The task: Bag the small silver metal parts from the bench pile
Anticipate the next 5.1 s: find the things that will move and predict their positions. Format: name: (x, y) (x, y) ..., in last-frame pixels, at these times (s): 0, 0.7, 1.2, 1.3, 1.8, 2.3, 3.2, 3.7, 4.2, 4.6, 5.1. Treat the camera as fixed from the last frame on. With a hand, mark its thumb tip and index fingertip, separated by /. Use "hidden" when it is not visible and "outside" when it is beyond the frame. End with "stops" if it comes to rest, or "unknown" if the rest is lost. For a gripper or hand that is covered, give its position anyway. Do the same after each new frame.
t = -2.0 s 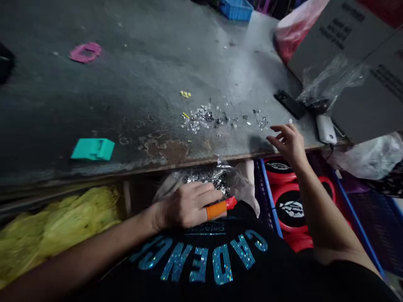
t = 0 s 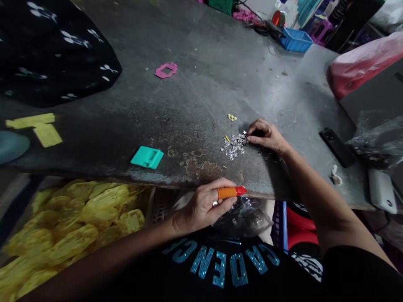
clear plastic bag of silver metal parts: (242, 216) (249, 219) (251, 219) (243, 211) (249, 213) (236, 210) (226, 233) (252, 245) (243, 221) (243, 219) (242, 224)
first handful of silver metal parts: (264, 149) (268, 156) (270, 158) (278, 151) (308, 137) (307, 147) hidden hidden hidden hidden hidden
second handful of silver metal parts: hidden hidden hidden hidden (272, 152) (272, 152) (272, 152) (272, 152) (272, 152) (261, 156) (266, 166)
left hand: (234, 199)/(242, 194) (236, 201)/(245, 196) (236, 249)/(250, 228) (236, 256)/(251, 235) (241, 256)/(249, 237) (241, 257)/(235, 244) (248, 277)/(243, 259) (238, 255)/(245, 231) (237, 198)/(245, 192) (239, 197)/(247, 193) (239, 204)/(247, 198)
right hand: (246, 140)/(248, 137) (262, 175)/(259, 144) (265, 154)/(268, 154) (266, 150)/(271, 151) (323, 132)/(299, 119) (328, 121)/(313, 138) (248, 247)/(250, 245) (296, 178)/(303, 169) (284, 125)/(284, 124) (259, 147)/(253, 146) (282, 156)/(279, 149)

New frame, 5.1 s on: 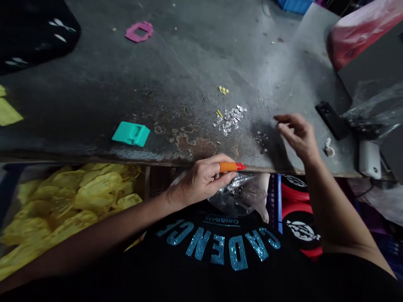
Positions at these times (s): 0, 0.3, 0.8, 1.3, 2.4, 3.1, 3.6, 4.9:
clear plastic bag of silver metal parts: (238, 193) (242, 192) (242, 191) (237, 188) (233, 187) (232, 186) (224, 184) (242, 196)
second handful of silver metal parts: (261, 141) (262, 137) (262, 140) (268, 134) hidden hidden hidden hidden
left hand: (234, 175)/(242, 169) (234, 181)/(243, 175) (228, 181)/(239, 175) (235, 236)/(239, 214) (233, 224)/(232, 220) (233, 217)/(233, 213) (231, 216)/(227, 212) (236, 231)/(236, 226)
right hand: (277, 128)/(274, 122) (257, 155)/(261, 127) (254, 159)/(260, 128) (259, 134)/(265, 133) (253, 178)/(251, 177) (254, 183)/(250, 182) (259, 219)/(245, 189) (274, 208)/(270, 199)

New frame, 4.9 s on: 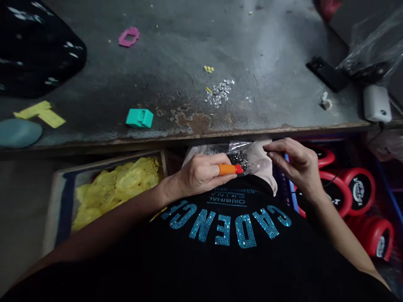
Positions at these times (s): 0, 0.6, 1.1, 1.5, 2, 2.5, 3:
clear plastic bag of silver metal parts: (238, 158) (270, 119) (289, 40) (289, 56) stops
clear plastic bag of dark metal parts: (368, 60) (368, 60) (368, 60) (370, 43) (320, 14) (321, 5) (321, 5)
small clear plastic bag with a few parts: hidden hidden hidden hidden (362, 36) (340, 55) outside
left hand: (232, 178)/(233, 175) (298, 9)/outside outside (280, 51)/(287, 13) (283, 62)/(290, 39) (267, 54)/(281, 18) (279, 38)/(293, 1)
right hand: (264, 156)/(259, 149) (362, 99)/(359, 110) (337, 40)/(337, 39) (384, 43)/(385, 42) (335, 25)/(334, 26) (350, 53)/(349, 55) outside

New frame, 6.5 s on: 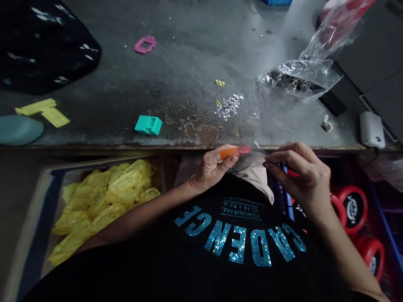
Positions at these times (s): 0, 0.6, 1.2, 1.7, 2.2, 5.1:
small clear plastic bag with a few parts: (252, 159) (250, 156) (239, 169) (236, 168) (240, 173) (229, 175)
left hand: (237, 158)/(244, 155) (237, 158)/(244, 154) (239, 200)/(254, 149) (240, 187)/(253, 150) (237, 177)/(234, 170) (222, 176)/(228, 160)
right hand: (269, 162)/(268, 161) (265, 159)/(263, 159) (251, 173)/(247, 177) (243, 169)/(248, 179) (233, 103)/(234, 105) (219, 92)/(222, 90)

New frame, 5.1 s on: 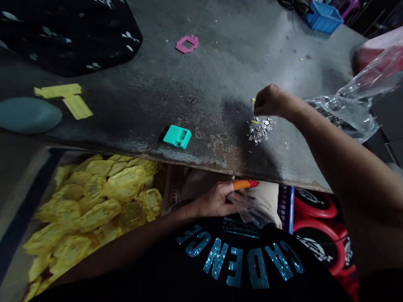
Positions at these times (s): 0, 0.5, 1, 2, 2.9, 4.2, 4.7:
small clear plastic bag with a few parts: (251, 207) (253, 202) (261, 196) (254, 198) stops
pile of small shiny silver parts: (261, 129) (261, 129) (261, 129) (261, 129) (261, 129) (276, 148) (261, 148)
small yellow plastic stick: (254, 122) (251, 136) (246, 159) (244, 171) (258, 166) (281, 167) (286, 167)
teal plastic block: (178, 137) (178, 137) (178, 137) (187, 134) (190, 129) stops
left hand: (247, 210)/(252, 189) (251, 210)/(258, 184) (248, 219)/(253, 187) (183, 145)/(177, 114) (239, 153)/(245, 129) (269, 161)/(278, 147) (260, 117)/(260, 111)

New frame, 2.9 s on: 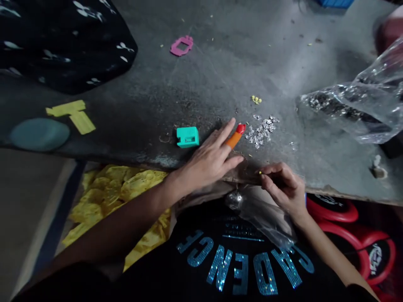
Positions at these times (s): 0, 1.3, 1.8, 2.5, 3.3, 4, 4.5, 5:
small clear plastic bag with a few parts: (259, 214) (259, 214) (259, 214) (259, 214) (259, 214) (250, 212) (269, 231) (287, 231)
pile of small shiny silver parts: (263, 131) (283, 149) (266, 150) (266, 150) (266, 150) (266, 150) (266, 150) (259, 150)
small yellow plastic stick: (260, 173) (282, 173) (288, 171) (293, 172) (291, 172) (303, 203) hidden hidden
left hand: (240, 157)/(246, 130) (275, 164)/(286, 147) (264, 114)/(264, 107) (215, 190)/(226, 179) (225, 233)/(232, 198) (245, 219)/(256, 197) (256, 241)/(273, 215) (244, 183)/(256, 181)
right hand: (261, 179)/(261, 177) (284, 177)/(284, 176) (289, 176)/(290, 175) (291, 177)/(296, 174) (288, 176)/(289, 172) (307, 214)/(304, 208) (322, 157)/(320, 154) (262, 133)/(266, 137)

